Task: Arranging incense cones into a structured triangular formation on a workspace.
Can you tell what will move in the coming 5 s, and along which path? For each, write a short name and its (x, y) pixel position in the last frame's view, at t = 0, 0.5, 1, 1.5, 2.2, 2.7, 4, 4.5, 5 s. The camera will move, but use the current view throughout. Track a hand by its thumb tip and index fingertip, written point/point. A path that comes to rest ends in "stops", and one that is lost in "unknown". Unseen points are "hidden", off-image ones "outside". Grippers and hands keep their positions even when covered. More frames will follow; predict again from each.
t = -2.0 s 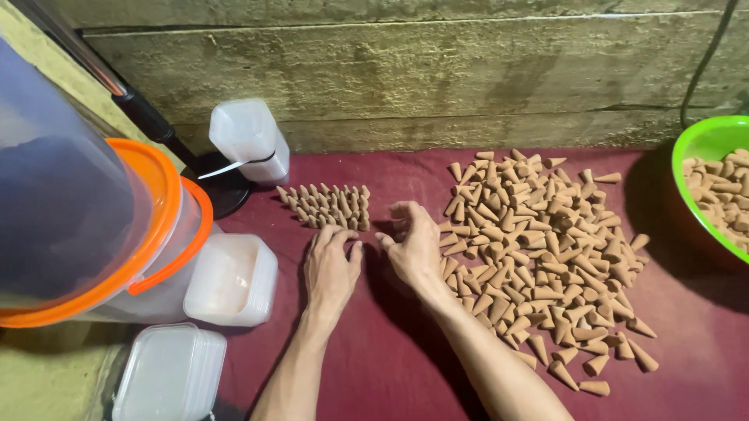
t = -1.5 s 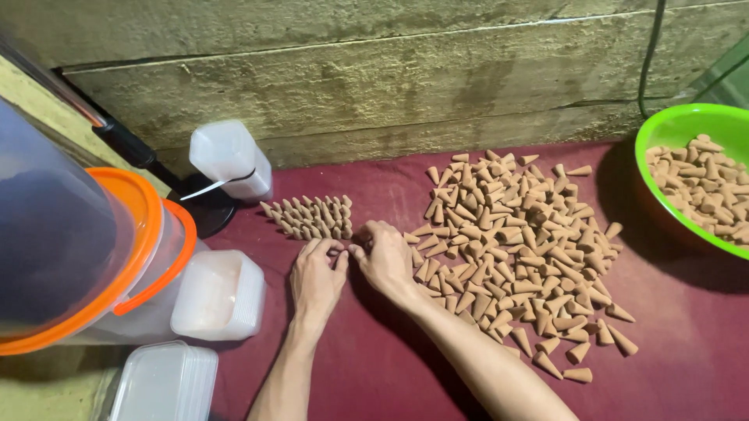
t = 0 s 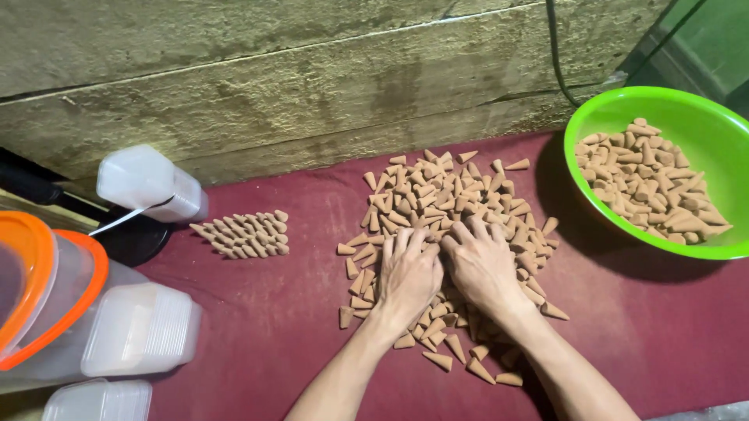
brown incense cone: hidden hidden (275, 250) (258, 253) (240, 255) stops
left hand: (433, 259)/(434, 256) (434, 255)/(432, 237) (281, 260)/(283, 242) (245, 299)/(240, 282) (251, 332)/(241, 313) (235, 347)/(232, 335) outside outside outside
right hand: (452, 255)/(452, 250) (448, 251)/(442, 236) (271, 258)/(267, 239) (233, 267)/(239, 256) (239, 264)/(245, 258) (237, 264)/(242, 259) outside outside outside

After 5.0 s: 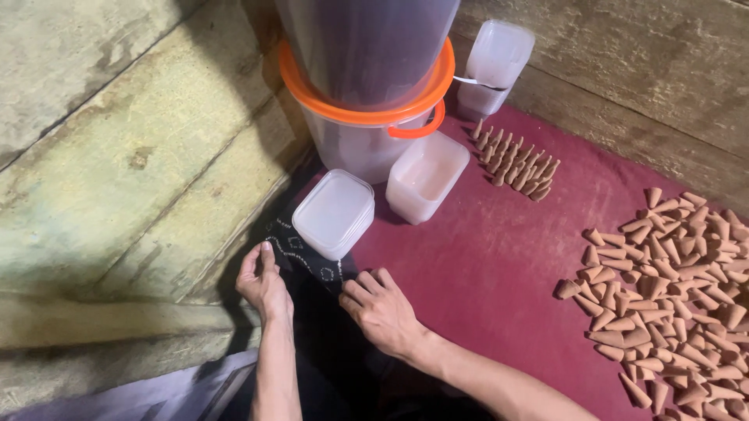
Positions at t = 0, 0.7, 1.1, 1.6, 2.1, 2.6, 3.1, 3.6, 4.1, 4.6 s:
brown incense cone: hidden hidden hidden hidden hidden hidden hidden outside (697, 284) (541, 197)
left hand: (265, 245)/(263, 242) (511, 259)/(495, 280) (704, 271)/(676, 283) (727, 312)/(723, 316) (730, 331)/outside (714, 343)/(729, 337) outside outside (705, 275)/(702, 287) (527, 220)/(536, 195)
right hand: (342, 301)/(342, 297) (539, 324)/(541, 312) (731, 332)/(742, 327) outside outside outside outside outside (690, 293)/(695, 284) (534, 206)/(533, 194)

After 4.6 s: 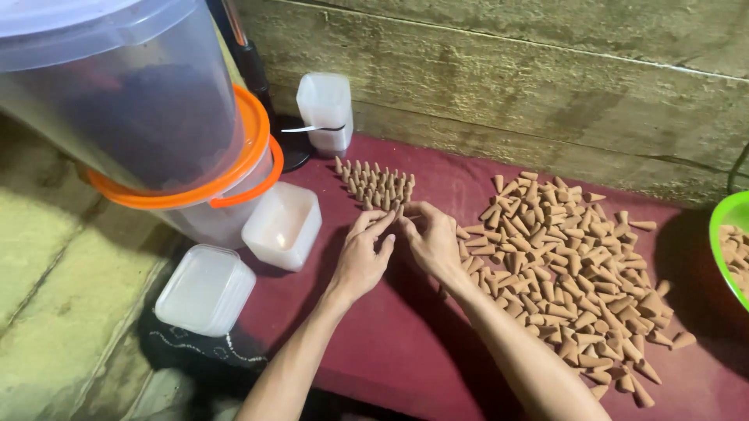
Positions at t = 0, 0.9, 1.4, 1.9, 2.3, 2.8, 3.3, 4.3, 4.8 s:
brown incense cone: (400, 212) hidden hidden hidden hidden hidden (379, 206) stops
left hand: (392, 236)/(395, 212) (377, 255)/(371, 214) (376, 254)/(374, 213) (376, 254)/(376, 213) (376, 253)/(375, 212) (378, 254)/(371, 215) (376, 255)/(370, 216) (379, 254)/(370, 214) (486, 282)/(490, 250)
right hand: (398, 221)/(395, 210) (378, 214)/(381, 205) (374, 214)/(381, 206) (374, 212)/(382, 209) (374, 213)/(381, 209) (374, 216)/(381, 211) (375, 221)/(382, 215) (384, 228)/(391, 221) (478, 301)/(488, 293)

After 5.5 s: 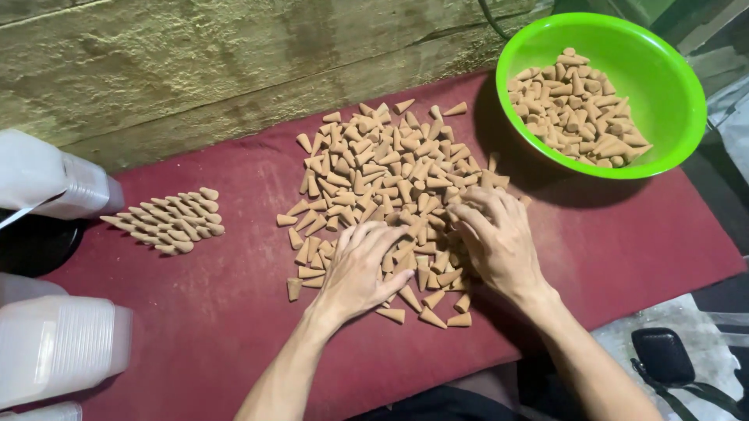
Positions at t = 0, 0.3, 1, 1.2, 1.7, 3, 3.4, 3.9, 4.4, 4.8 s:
brown incense cone: hidden hidden hidden hidden (263, 241) (190, 241) (192, 240) (186, 244) stops
left hand: (409, 275)/(407, 234) (407, 270)/(421, 257) (417, 267)/(417, 247) (407, 261)/(410, 245) (268, 253)/(265, 231) (201, 268)/(196, 262) (203, 267)/(196, 263) (201, 272)/(195, 268) (256, 270)/(252, 263) (411, 279)/(416, 266)
right hand: (458, 224)/(452, 209) (434, 278)/(435, 266) (423, 271)/(421, 258) (421, 262)/(419, 248) (260, 246)/(266, 228) (194, 247)/(193, 236) (193, 247)/(196, 236) (188, 256)/(194, 245) (260, 284)/(264, 272) (423, 275)/(425, 269)

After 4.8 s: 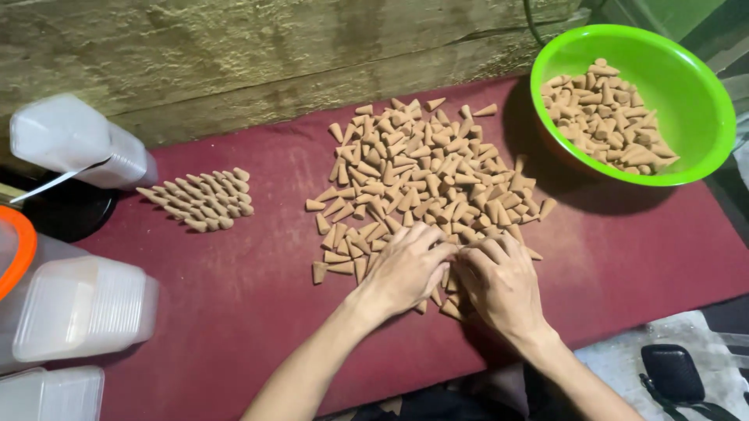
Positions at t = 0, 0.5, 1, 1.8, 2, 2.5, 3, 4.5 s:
left hand: (446, 266)/(452, 254) (470, 270)/(463, 244) (461, 254)/(474, 234) (257, 234)/(251, 210) (241, 235)/(235, 214) (222, 243)/(209, 233) (225, 238)/(185, 225) (229, 239)/(196, 224)
right hand: (457, 264)/(460, 257) (489, 265)/(486, 261) (469, 263)/(473, 248) (241, 227)/(240, 207) (230, 229)/(231, 211) (244, 226)/(247, 214) (241, 223)/(243, 211) (242, 231)/(246, 217)

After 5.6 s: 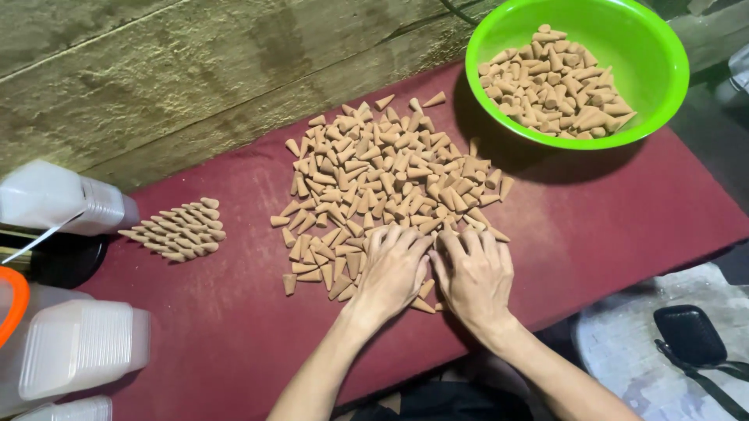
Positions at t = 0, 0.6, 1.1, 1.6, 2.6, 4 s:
brown incense cone: hidden hidden (300, 247) (209, 243) stops
left hand: (425, 259)/(432, 242) (427, 260)/(438, 235) (325, 285)/(311, 250) (223, 273)/(210, 245) (237, 285)/(222, 245) (241, 289)/(229, 255)
right hand: (432, 251)/(443, 240) (439, 245)/(447, 234) (325, 253)/(320, 228) (220, 246)/(221, 232) (231, 247)/(221, 236) (244, 265)/(245, 248)

